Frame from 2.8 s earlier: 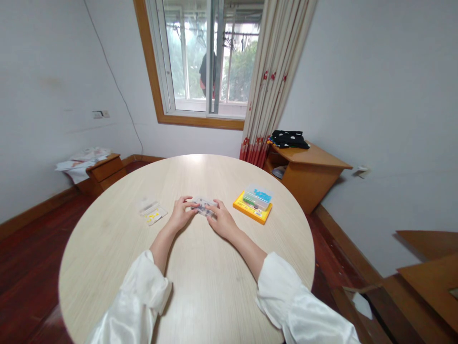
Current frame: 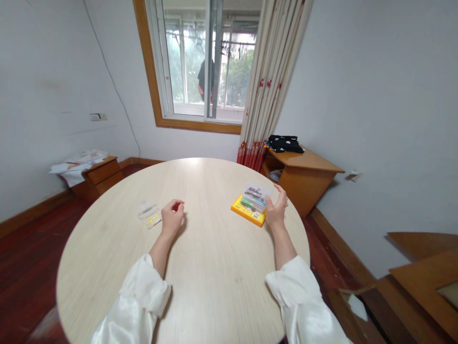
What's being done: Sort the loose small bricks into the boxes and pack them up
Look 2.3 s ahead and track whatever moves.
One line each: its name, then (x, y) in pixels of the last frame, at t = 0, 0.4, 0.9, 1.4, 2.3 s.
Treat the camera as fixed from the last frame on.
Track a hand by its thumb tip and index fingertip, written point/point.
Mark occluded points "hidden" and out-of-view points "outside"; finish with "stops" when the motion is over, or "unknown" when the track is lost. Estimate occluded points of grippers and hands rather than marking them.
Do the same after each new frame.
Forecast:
clear plastic box of yellow bricks: (150, 215) (150, 215) (150, 215) (161, 220) (197, 229)
left hand: (183, 205)/(186, 205) (175, 205)/(176, 202) unknown
right hand: (267, 196)/(274, 186) (238, 208)/(239, 198) (210, 222)/(205, 223) (206, 227)/(201, 216) (197, 238)/(199, 209)

